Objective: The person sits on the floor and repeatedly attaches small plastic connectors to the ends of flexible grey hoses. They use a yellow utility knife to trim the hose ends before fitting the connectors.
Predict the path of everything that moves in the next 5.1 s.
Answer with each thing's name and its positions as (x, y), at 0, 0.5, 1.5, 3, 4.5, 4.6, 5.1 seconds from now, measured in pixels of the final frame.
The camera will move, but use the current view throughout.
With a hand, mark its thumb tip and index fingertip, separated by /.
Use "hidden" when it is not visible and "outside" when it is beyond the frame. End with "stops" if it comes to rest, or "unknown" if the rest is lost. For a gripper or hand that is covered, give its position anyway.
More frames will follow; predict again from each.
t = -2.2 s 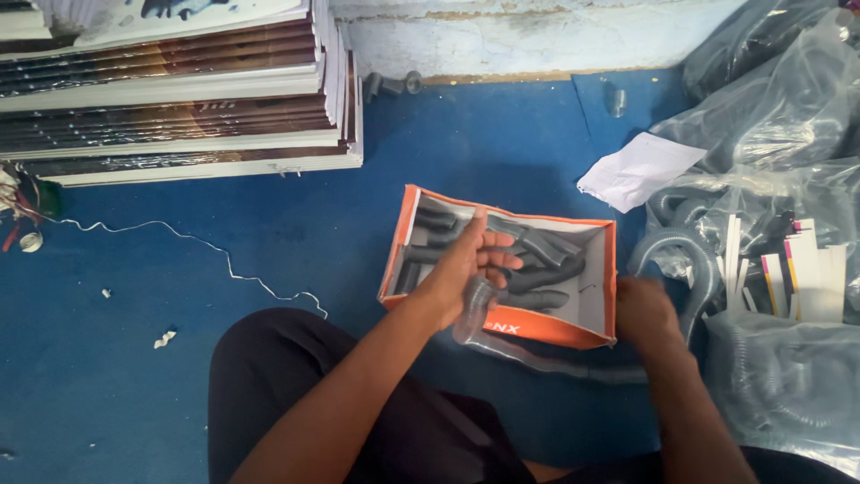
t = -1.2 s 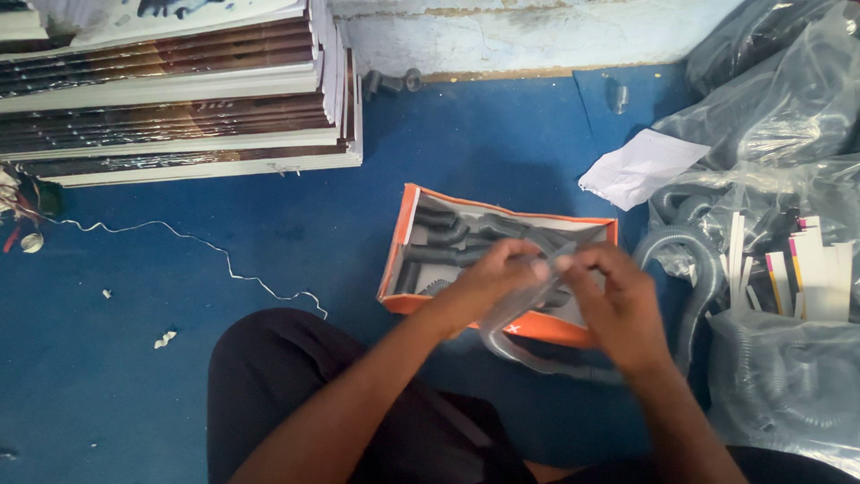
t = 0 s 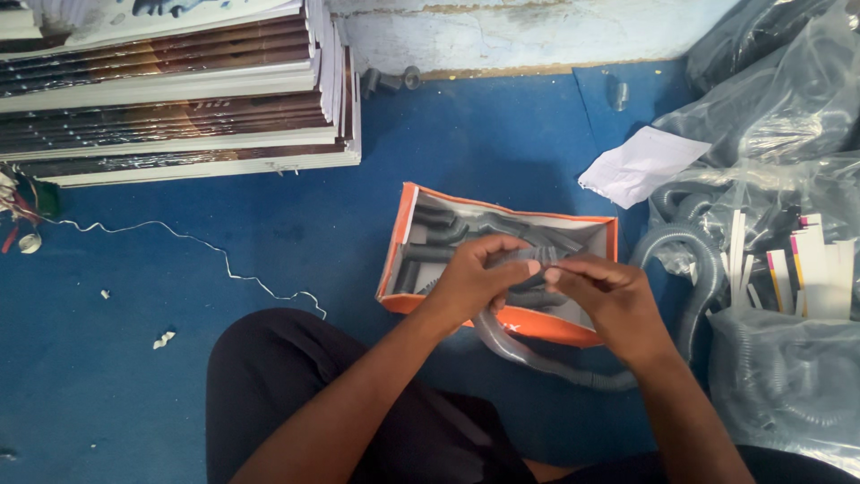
left hand: (534, 265)/(535, 257) (523, 264)/(534, 251) (535, 258)/(542, 256) (537, 271)/(543, 275) stops
right hand: (554, 278)/(547, 269) (559, 272)/(548, 266) (566, 267)/(557, 262) (565, 291)/(561, 260) (567, 292)/(563, 258) (564, 294)/(558, 260) (542, 301)/(537, 253)

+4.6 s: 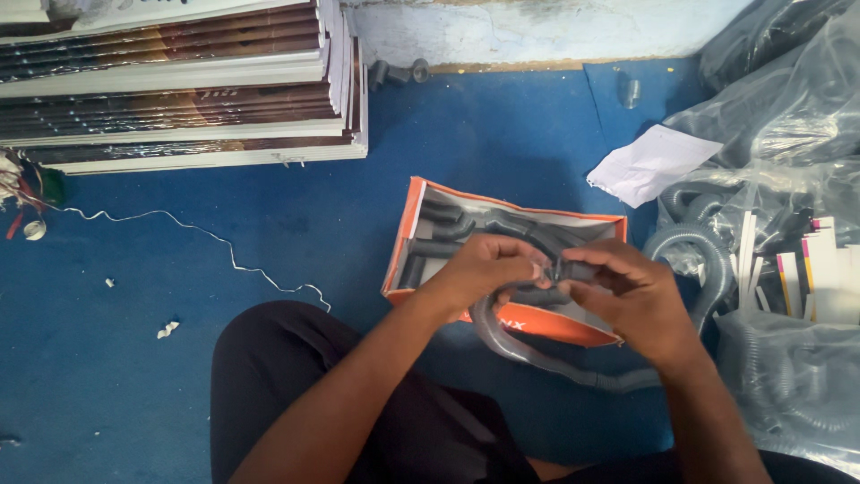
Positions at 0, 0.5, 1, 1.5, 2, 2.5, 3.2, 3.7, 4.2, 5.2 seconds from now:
short grey hose piece: (576, 270) (561, 275) (575, 272) (572, 275) (561, 278) (585, 268) (565, 277) (578, 277) (577, 273) (572, 296)
left hand: (537, 269)/(544, 266) (543, 275)/(545, 269) (549, 275)/(551, 266) (540, 272)/(547, 264) (542, 276)/(544, 269) (545, 270)/(548, 262) (546, 272)/(548, 260) (550, 277)/(550, 266) (538, 275)/(543, 256) (548, 296)/(547, 283)
right hand: (571, 291)/(565, 258) (547, 298)/(544, 250) (565, 292)/(561, 257) (563, 295)/(558, 258) (544, 301)/(540, 257) (575, 287)/(571, 254) (550, 300)/(547, 257) (559, 294)/(556, 261) (563, 292)/(556, 256) (549, 308)/(554, 279)

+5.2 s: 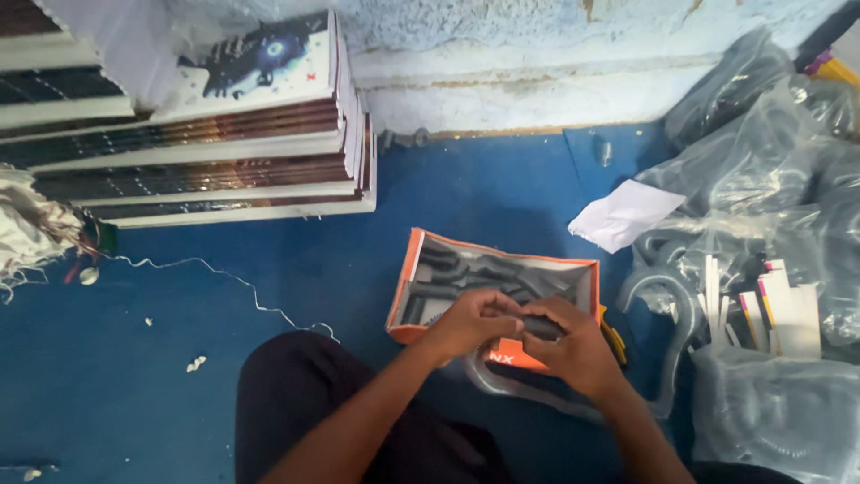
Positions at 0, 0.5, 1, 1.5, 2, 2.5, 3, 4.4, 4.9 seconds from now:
long grey corrugated hose: (580, 410) (601, 417) (620, 423) (608, 405) (598, 406) (605, 395) (603, 391) (593, 390) (591, 390)
short grey hose piece: (542, 327) (561, 311) (573, 296) (556, 296) (550, 301) (562, 291) (550, 298) (558, 298) (539, 303)
left hand: (520, 327)/(521, 317) (520, 311)/(529, 308) (521, 301)/(527, 300) (526, 295)/(524, 296) (525, 298)/(527, 294) (517, 290)/(520, 286) (517, 295)/(516, 300) (515, 292)/(518, 300) (511, 301)/(510, 306)
right hand: (523, 338)/(527, 313) (547, 326)/(544, 304) (555, 314)/(548, 289) (538, 313)/(532, 281) (531, 313)/(528, 283) (545, 304)/(544, 277) (533, 315)/(529, 281) (538, 308)/(536, 281) (522, 320)/(518, 285)

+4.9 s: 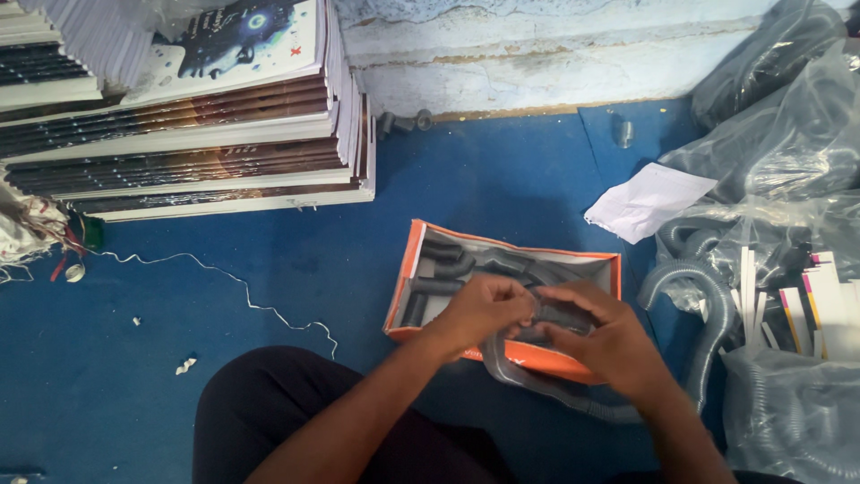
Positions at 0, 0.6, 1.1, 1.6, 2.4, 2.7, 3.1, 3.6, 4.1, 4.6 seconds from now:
short grey hose piece: (563, 315) (565, 321) (586, 310) (567, 313) (571, 319) (577, 315) (578, 312) (558, 312) (567, 322) (583, 316)
left hand: (532, 310)/(530, 315) (542, 313)/(541, 320) (544, 308)/(550, 306) (533, 305)/(538, 306) (542, 319)/(546, 313) (541, 315)/(542, 301) (531, 306)/(538, 289) (531, 307)/(533, 282) (541, 320)/(543, 297) (539, 318)/(546, 299)
right hand: (543, 332)/(540, 293) (543, 331)/(545, 300) (564, 319)/(568, 291) (549, 329)/(546, 292) (545, 333)/(544, 299) (557, 327)/(559, 295) (555, 327)/(557, 295) (535, 333)/(539, 282) (542, 335)/(540, 305) (564, 331)/(562, 304)

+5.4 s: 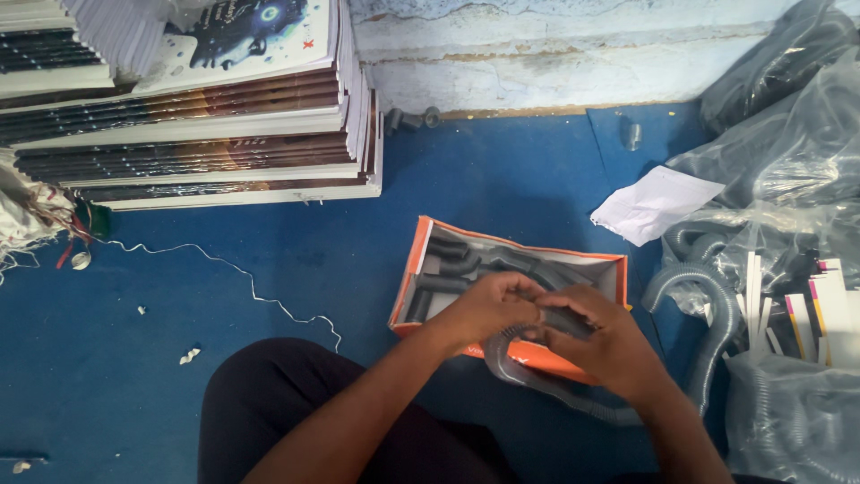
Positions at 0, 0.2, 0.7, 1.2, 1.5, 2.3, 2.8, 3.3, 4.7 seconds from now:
yellow and black pliers: hidden hidden hidden (638, 351) (626, 322) (632, 315) (608, 290) (562, 296) (556, 307)
short grey hose piece: (567, 321) (579, 320) (585, 310) (549, 273) (545, 265) (530, 267) (520, 252) (526, 258) (515, 286)
left hand: (541, 312)/(545, 299) (548, 312)/(548, 305) (551, 315)/(559, 313) (526, 277)/(533, 275) (518, 269)/(525, 271) (508, 267)/(517, 269) (503, 260)/(509, 261) (508, 265)/(514, 264) (510, 280)/(511, 284)
right hand: (539, 337)/(539, 300) (552, 332)/(553, 303) (566, 318)/(559, 293) (631, 316)/(641, 316) (620, 348)/(628, 349) (634, 316)/(653, 340) (604, 312)/(616, 302) (566, 324)/(576, 300) (553, 329)/(573, 319)

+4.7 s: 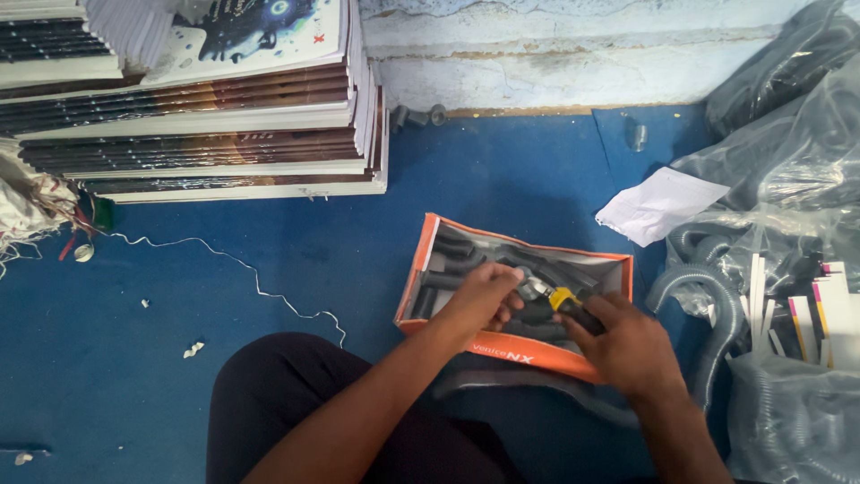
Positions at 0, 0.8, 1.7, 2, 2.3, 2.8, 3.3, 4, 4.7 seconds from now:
long grey corrugated hose: (619, 417) (633, 411) (641, 407) (642, 407) (646, 410) (675, 388) (615, 414) (559, 428) (561, 418)
yellow and black pliers: (564, 301) (648, 287) (646, 330) (646, 330) (646, 330) (646, 330) (646, 330) (646, 330) hidden
left hand: (518, 274)/(518, 278) (492, 388)/(481, 361) (536, 386)/(554, 372) (550, 368)/(578, 387) (559, 371)/(588, 365) (551, 329)/(560, 334) (498, 270)/(528, 288) (529, 287)/(535, 260) (550, 291)/(552, 280)
right hand: (561, 324)/(581, 313) (638, 304)/(656, 319) (675, 332)/(727, 325) (686, 339)/(739, 335) (693, 322)/(725, 334) (777, 316)/(774, 334) (673, 354)/(685, 372) (638, 298)/(641, 303) (566, 302)/(558, 294)

